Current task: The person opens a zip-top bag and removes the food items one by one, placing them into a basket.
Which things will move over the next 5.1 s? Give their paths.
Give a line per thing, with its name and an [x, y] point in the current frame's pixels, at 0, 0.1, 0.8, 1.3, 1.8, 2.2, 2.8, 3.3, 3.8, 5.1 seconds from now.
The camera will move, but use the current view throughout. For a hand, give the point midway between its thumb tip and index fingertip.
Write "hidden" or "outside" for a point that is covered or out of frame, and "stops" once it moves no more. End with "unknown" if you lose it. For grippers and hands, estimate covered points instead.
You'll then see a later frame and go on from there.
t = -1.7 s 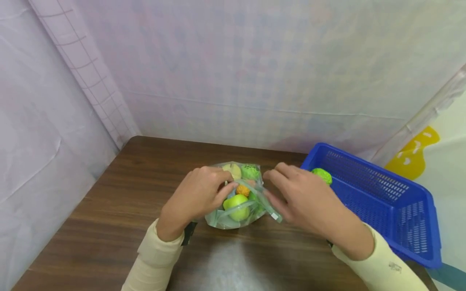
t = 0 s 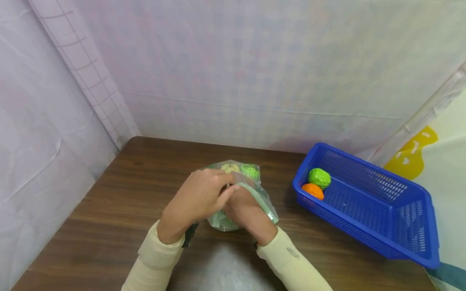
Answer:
right hand: [222, 196] [223, 196] [223, 199] [224, 202] [229, 206] [229, 207] [222, 203] [220, 201] [221, 203] [225, 209]

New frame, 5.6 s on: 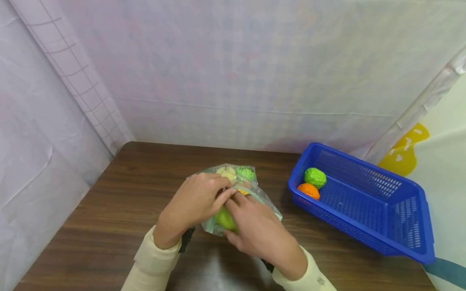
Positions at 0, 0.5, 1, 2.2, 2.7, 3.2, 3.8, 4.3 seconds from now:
clear zip-top bag: [240, 190] [240, 191] [239, 194] [237, 198] stops
light green pear: [226, 218] [229, 221] [234, 224] [260, 219] [283, 198] [306, 170] [302, 160] [309, 159]
right hand: [221, 215] [225, 220] [228, 224] [253, 219] [276, 197] [301, 170] [299, 159] [307, 158]

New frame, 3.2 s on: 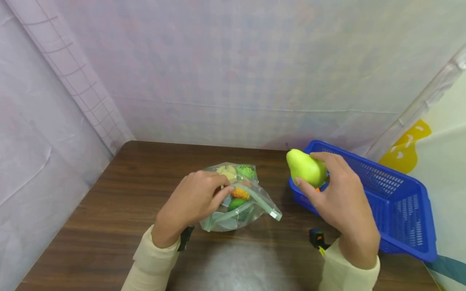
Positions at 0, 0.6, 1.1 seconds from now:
light green pear: [307, 169] [302, 159] [310, 157]
right hand: [301, 169] [299, 157] [307, 156]

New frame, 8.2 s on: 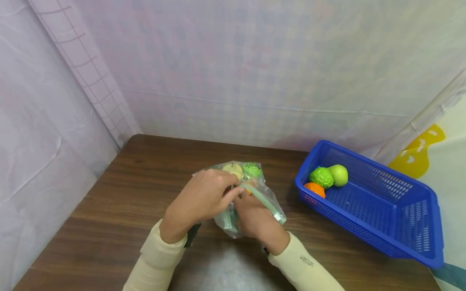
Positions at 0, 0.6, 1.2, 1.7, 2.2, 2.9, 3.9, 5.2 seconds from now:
dark green avocado: hidden hidden hidden [238, 211] [237, 211] [238, 220] [264, 210] [349, 154]
right hand: [233, 205] [238, 205] [238, 204] [238, 203] [238, 208] [238, 218] [257, 211] [343, 154]

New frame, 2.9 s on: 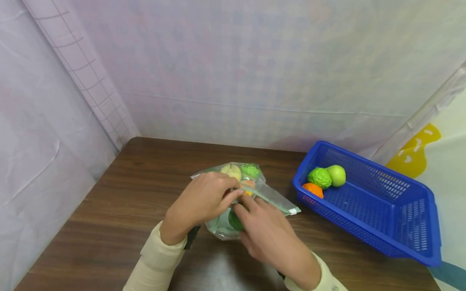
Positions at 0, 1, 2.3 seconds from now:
dark green avocado: [237, 220] [261, 210] [346, 154]
right hand: [236, 219] [254, 211] [340, 153]

